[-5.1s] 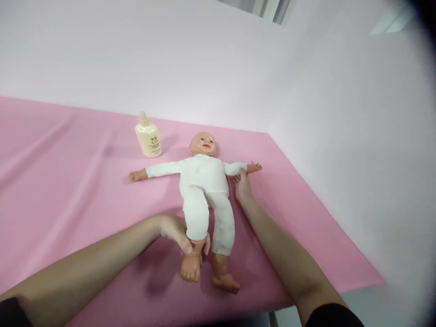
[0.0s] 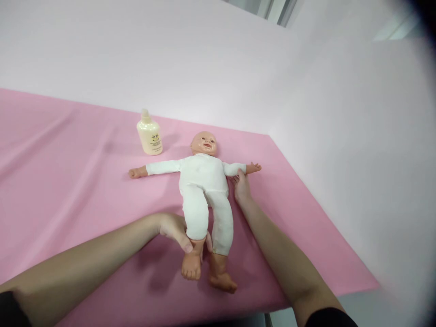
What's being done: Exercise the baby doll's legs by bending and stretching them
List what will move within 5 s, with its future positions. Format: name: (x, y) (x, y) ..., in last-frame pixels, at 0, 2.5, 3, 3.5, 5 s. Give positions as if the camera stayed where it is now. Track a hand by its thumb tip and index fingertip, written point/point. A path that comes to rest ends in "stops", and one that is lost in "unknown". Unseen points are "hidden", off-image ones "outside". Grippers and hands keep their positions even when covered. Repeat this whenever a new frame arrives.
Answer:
left hand: (183, 264)/(209, 256) (190, 188)/(193, 213) (183, 261)/(199, 254) (168, 264)/(185, 262) (185, 237)/(190, 259)

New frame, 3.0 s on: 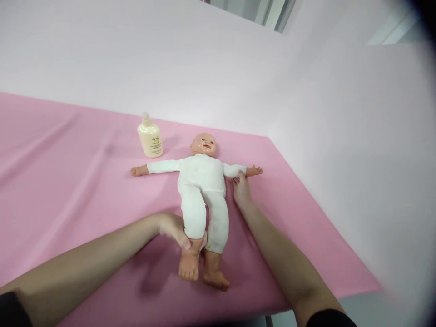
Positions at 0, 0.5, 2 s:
left hand: (181, 259)/(197, 253) (167, 260)/(184, 260) (182, 234)/(189, 257)

